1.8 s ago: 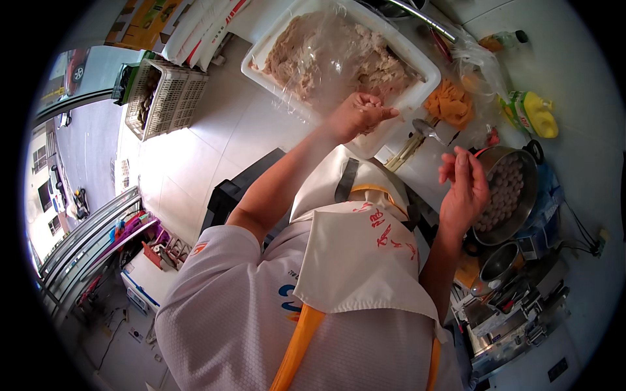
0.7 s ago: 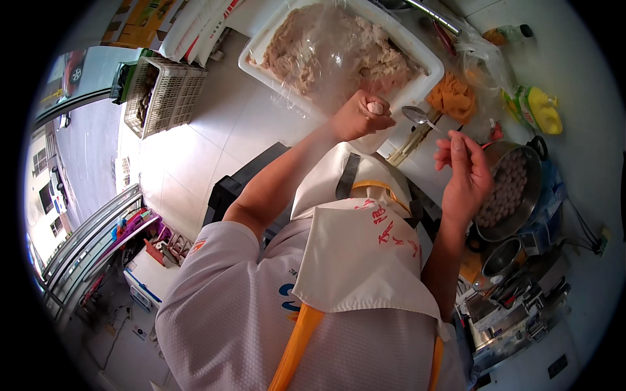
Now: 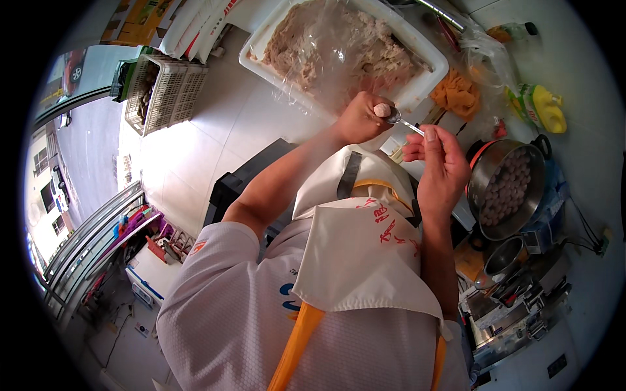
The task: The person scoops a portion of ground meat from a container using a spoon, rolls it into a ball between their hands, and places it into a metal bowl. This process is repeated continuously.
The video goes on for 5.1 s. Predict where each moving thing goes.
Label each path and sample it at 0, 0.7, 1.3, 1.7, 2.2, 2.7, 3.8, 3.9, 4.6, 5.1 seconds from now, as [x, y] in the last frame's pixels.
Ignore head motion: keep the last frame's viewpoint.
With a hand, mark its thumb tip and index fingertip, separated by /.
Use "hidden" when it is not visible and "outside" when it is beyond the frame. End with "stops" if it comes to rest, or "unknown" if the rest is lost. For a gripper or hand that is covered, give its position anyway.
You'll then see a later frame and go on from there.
small metal spoon: [405, 123] [517, 193] [513, 189] [498, 163] [478, 147] [474, 144] [505, 180] [506, 181] [510, 189] [515, 190]
raw meatball: [381, 110] [515, 177] hidden hidden hidden hidden hidden hidden hidden hidden
left hand: [391, 124]/[384, 122] [391, 114]/[386, 107] [368, 115]/[378, 104] [377, 116]/[385, 103] [376, 95]/[394, 88] [394, 76]/[399, 82] [380, 75]/[380, 81] [382, 76]/[382, 83] [390, 83]/[380, 93] [391, 77]/[400, 105]
right hand: [432, 131]/[423, 127] [523, 210]/[523, 202] [517, 207]/[520, 199] [505, 185]/[506, 177] [491, 172]/[491, 161] [489, 169]/[489, 158] [508, 189]/[508, 184] [510, 192]/[509, 187] [521, 206]/[519, 200] [519, 215]/[521, 207]

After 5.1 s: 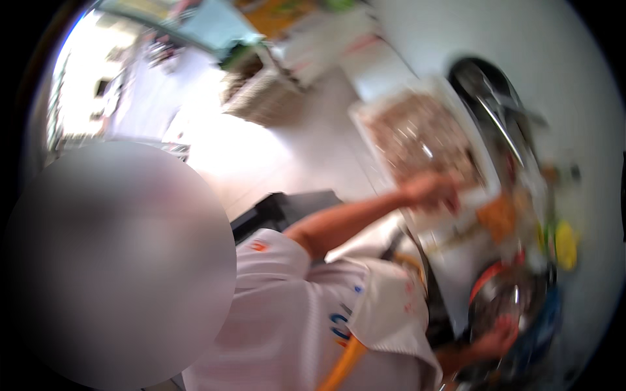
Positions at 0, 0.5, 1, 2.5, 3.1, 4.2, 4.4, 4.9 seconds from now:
small metal spoon: [515, 303] [517, 295] [519, 283] [501, 252] [494, 218] [460, 216] [458, 216] [515, 282]
raw meatball: hidden [447, 181] hidden hidden hidden [441, 203] [441, 203] [515, 267]
left hand: [456, 180]/[453, 204] [459, 193]/[446, 197] [459, 191]/[450, 200] [455, 189]/[443, 198] [458, 190]/[456, 204] [442, 216]/[438, 213] [442, 215]/[439, 212] [446, 209]/[439, 201]
right hand: [511, 324]/[514, 319] [529, 311]/[528, 306] [528, 297]/[527, 293] [508, 269]/[509, 261] [506, 238]/[505, 230] [477, 224]/[471, 222] [475, 225]/[468, 224] [520, 305]/[520, 297]

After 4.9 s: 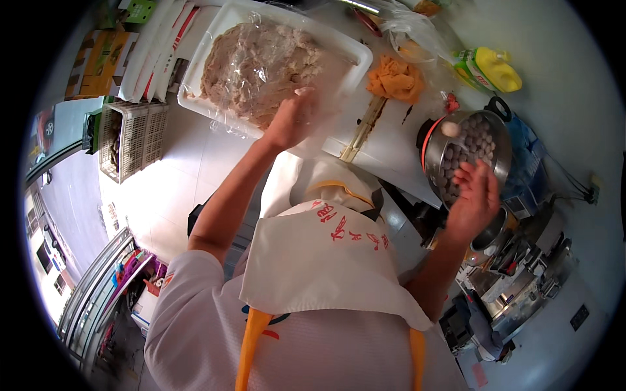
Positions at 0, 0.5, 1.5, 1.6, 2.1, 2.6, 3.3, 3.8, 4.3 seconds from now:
small metal spoon: [460, 146] [473, 166] [447, 148] [445, 145] [442, 142] [445, 145] [449, 147] [451, 150] [453, 154]
left hand: [328, 116]/[315, 113] [307, 120]/[314, 106] [301, 113]/[322, 84] [309, 105]/[317, 83] [312, 65]/[316, 73] [305, 61]/[312, 74] [314, 62]/[326, 71] [315, 75]/[317, 78] [314, 69]/[319, 72]
right hand: [482, 169]/[477, 159] [484, 182]/[486, 174] [460, 168]/[459, 159] [459, 165]/[459, 155] [458, 163]/[458, 153] [461, 165]/[460, 156] [463, 168]/[464, 157] [465, 171]/[465, 161] [466, 173]/[467, 164]

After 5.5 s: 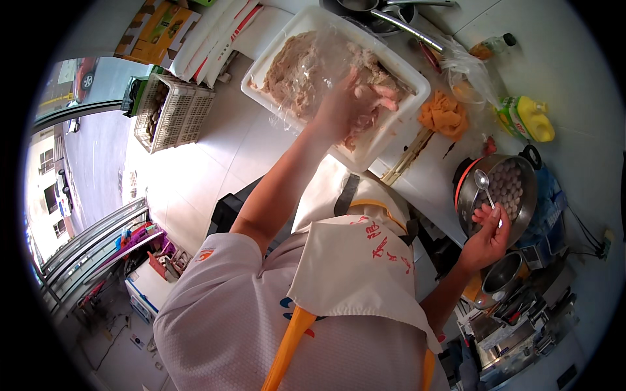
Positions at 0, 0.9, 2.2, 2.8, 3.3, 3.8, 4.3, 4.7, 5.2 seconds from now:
small metal spoon: [486, 191] [447, 145] [411, 155] [490, 198] [493, 202] [494, 195] [488, 190] [482, 185] [470, 173]
raw meatball: [363, 93] [375, 120] [385, 144] [485, 180] hidden hidden hidden hidden hidden
left hand: [368, 79]/[380, 94] [398, 130]/[381, 135] [394, 150]/[389, 145] [379, 126]/[373, 125] [375, 124]/[371, 120] [377, 125]/[377, 122] [376, 108]/[373, 120] [386, 116]/[385, 127] [394, 129]/[381, 138]
right hand: [496, 211]/[497, 203] [478, 169]/[473, 157] [440, 165]/[433, 159] [506, 221]/[502, 211] [499, 211]/[501, 205] [501, 213]/[502, 206] unknown

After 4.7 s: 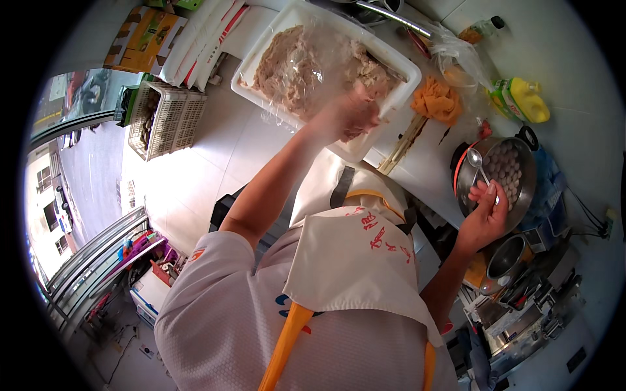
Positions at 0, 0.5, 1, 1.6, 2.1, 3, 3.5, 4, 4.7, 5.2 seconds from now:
small metal spoon: [480, 168] [467, 156] [409, 142] [412, 142] [495, 184] [378, 117] [368, 112] [381, 125] [368, 119] [395, 122]
raw meatball: hidden [364, 107] [375, 134] [393, 129] hidden hidden hidden hidden hidden hidden
left hand: [378, 104]/[379, 115] [388, 117]/[374, 126] [386, 141]/[375, 144] [389, 133]/[381, 129] [374, 116]/[373, 111] [353, 71]/[387, 93] [358, 71]/[383, 114] [355, 70]/[391, 98] [367, 76]/[376, 114] [373, 83]/[369, 100]
right hand: [492, 187]/[493, 179] [483, 178]/[482, 168] [439, 152]/[433, 147] [442, 154]/[431, 149] [498, 194]/[499, 188] [404, 129]/[394, 126] [391, 128]/[389, 120] [398, 140]/[395, 133] [381, 140]/[376, 127] [410, 144]/[413, 132]

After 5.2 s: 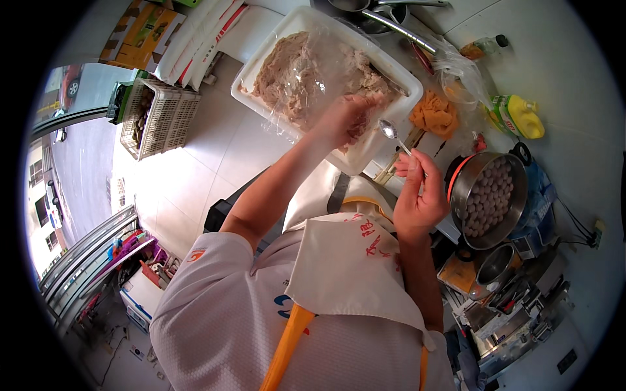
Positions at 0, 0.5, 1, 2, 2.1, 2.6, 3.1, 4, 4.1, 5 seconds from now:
small metal spoon: [398, 141] [425, 148] [425, 153] [425, 153] [426, 154] [424, 147] [403, 151] [493, 197] [488, 197] [370, 144]
raw meatball: hidden hidden [351, 100] [361, 105] [362, 106] [364, 118] [371, 137] [489, 183] [487, 185] hidden
left hand: [376, 97]/[370, 114] [373, 91]/[384, 109] [378, 107]/[365, 119] [376, 104]/[380, 119] [374, 89]/[386, 111] [389, 130]/[366, 137] [379, 150]/[367, 149] [383, 134]/[370, 135] [382, 137]/[371, 136] [349, 81]/[364, 95]
right hand: [411, 163]/[415, 152] [439, 169]/[439, 159] [440, 175]/[441, 165] [440, 174]/[441, 164] [441, 174]/[441, 163] [444, 170]/[443, 158] [430, 163]/[424, 156] [501, 212]/[499, 205] [495, 209]/[496, 203] [395, 144]/[386, 143]

